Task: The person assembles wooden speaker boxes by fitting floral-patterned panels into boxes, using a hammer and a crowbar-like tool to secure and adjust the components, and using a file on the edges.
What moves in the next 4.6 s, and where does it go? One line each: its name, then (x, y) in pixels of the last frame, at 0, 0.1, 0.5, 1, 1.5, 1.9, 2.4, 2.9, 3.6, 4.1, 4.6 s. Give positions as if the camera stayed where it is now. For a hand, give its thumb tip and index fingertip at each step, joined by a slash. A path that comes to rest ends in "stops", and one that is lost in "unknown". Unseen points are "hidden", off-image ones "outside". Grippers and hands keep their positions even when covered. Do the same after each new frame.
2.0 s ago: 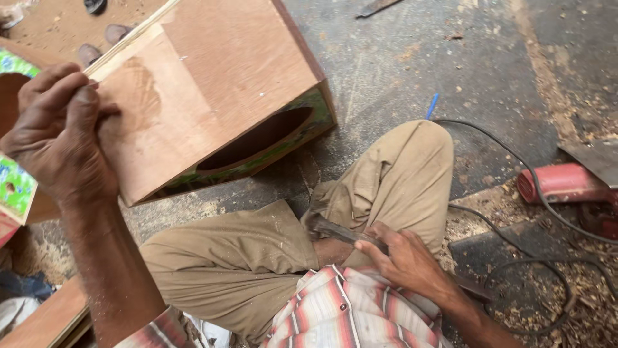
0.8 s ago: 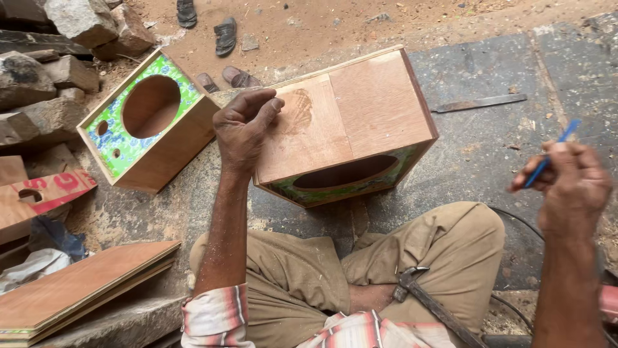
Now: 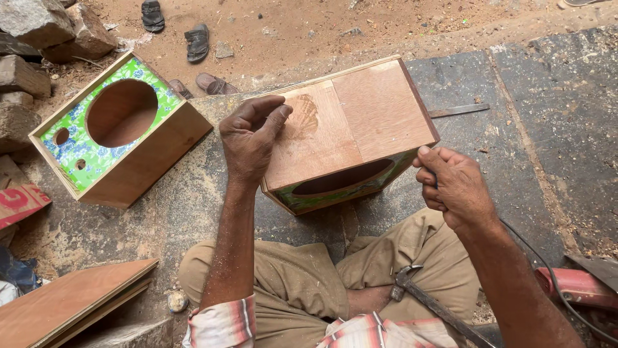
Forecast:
wooden speaker box with floral panel: (338, 135) (339, 137) (347, 136) (359, 136) (356, 138) (358, 151) (358, 151) (358, 151) (357, 146) (350, 149) (355, 154)
claw hammer: (435, 307) (435, 307) (435, 307) (435, 307) (435, 307) (425, 313) (408, 287) (353, 227) (412, 84) (329, 223) (357, 191)
blue pen: (431, 174) (431, 174) (423, 186) (310, 207) (310, 210) (375, 241) stops
left hand: (286, 112)/(281, 100) (286, 112)/(282, 100) (290, 106)/(288, 97) (305, 107)/(303, 98) (300, 108)/(302, 101) (302, 168)/(301, 143) (303, 170)/(304, 153) (309, 171)/(303, 149) (312, 182)/(303, 161) (312, 184)/(303, 168) (312, 185)/(305, 169)
right hand: (424, 151)/(417, 166) (425, 151)/(419, 167) (409, 164)/(403, 179) (310, 184)/(303, 197) (316, 209)/(315, 213) (431, 295)/(448, 304) (425, 300)/(437, 308) (382, 211)/(394, 180) (393, 202)/(406, 178) (383, 203)/(393, 185) (393, 209)/(404, 190)

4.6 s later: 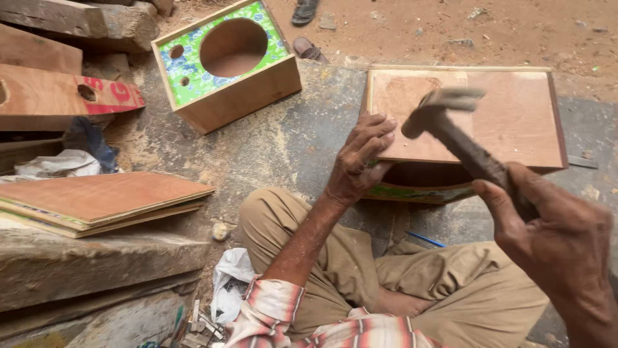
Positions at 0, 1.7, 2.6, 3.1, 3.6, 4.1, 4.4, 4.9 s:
wooden speaker box with floral panel: (462, 133) (457, 121) stops
claw hammer: (478, 159) hidden (484, 248) (552, 179) outside outside (559, 144) (517, 178)
left hand: (392, 158)/(393, 139) (215, 286)/(216, 286) (435, 133)/(443, 91) (444, 138)/(452, 102) (435, 157)/(435, 111) (420, 156)/(427, 109) (422, 154)/(429, 109) (431, 155)/(428, 115)

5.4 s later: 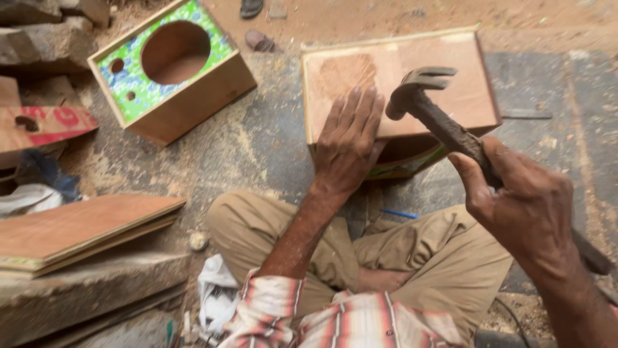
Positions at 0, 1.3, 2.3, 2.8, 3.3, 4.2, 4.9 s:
wooden speaker box with floral panel: (398, 101) (387, 96) (352, 146) (363, 135) (363, 142) (349, 115) (349, 97)
claw hammer: (459, 139) (461, 274) (446, 292) (446, 292) (446, 292) (446, 292) (465, 311)
left hand: (379, 139)/(378, 98) (336, 51)/(313, 71) (276, 169)/(272, 186) (307, 188)/(295, 196) (298, 158)/(301, 175) (209, 275)/(213, 273) (211, 309)/(212, 311)
right hand: (458, 161)/(481, 153) (448, 240)/(455, 237) (416, 178)/(421, 177) (439, 159)/(447, 161) (452, 148)/(452, 153) (418, 115)/(413, 103) (482, 318)/(499, 317)

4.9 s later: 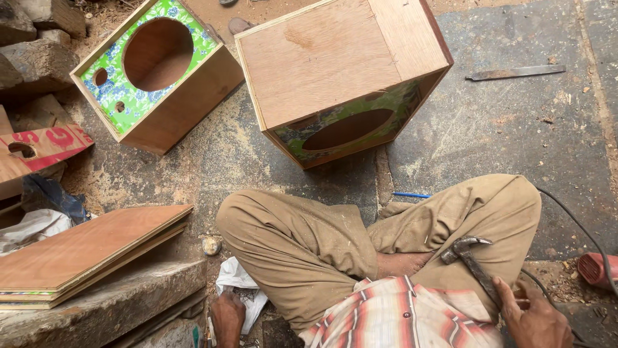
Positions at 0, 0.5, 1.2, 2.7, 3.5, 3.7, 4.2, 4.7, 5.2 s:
claw hammer: (483, 280) (475, 277) (573, 41) (425, 215) (445, 162) (556, 30) (503, 47) (462, 61) (484, 33)
small metal nail: hidden (278, 149) (436, 42) (429, 54) stops
left hand: (233, 297)/(233, 299) (271, 159)/(274, 156) (424, 46)/(426, 18) (393, 57)/(392, 36) (392, 59)/(397, 35) (393, 59)/(400, 34) (387, 58)/(392, 33) (387, 58)/(392, 34) (385, 68)/(389, 44)
right hand: (502, 286)/(519, 283) (487, 315)/(476, 294) (550, 98)/(550, 95) (436, 235)/(445, 232) (465, 189)/(471, 184) (527, 119)/(541, 105) (505, 86)/(521, 82) (539, 75)/(552, 71) (512, 91)/(523, 85)

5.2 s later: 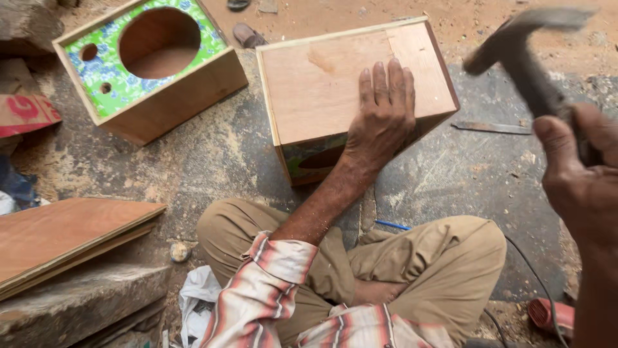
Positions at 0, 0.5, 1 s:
claw hammer: (543, 95) (490, 214) (428, 280)
left hand: (394, 91)/(404, 69) (353, 159)/(367, 135) (212, 305)/(207, 300)
right hand: (527, 144)/(536, 139) (499, 242)/(492, 240) (428, 298)/(442, 298)

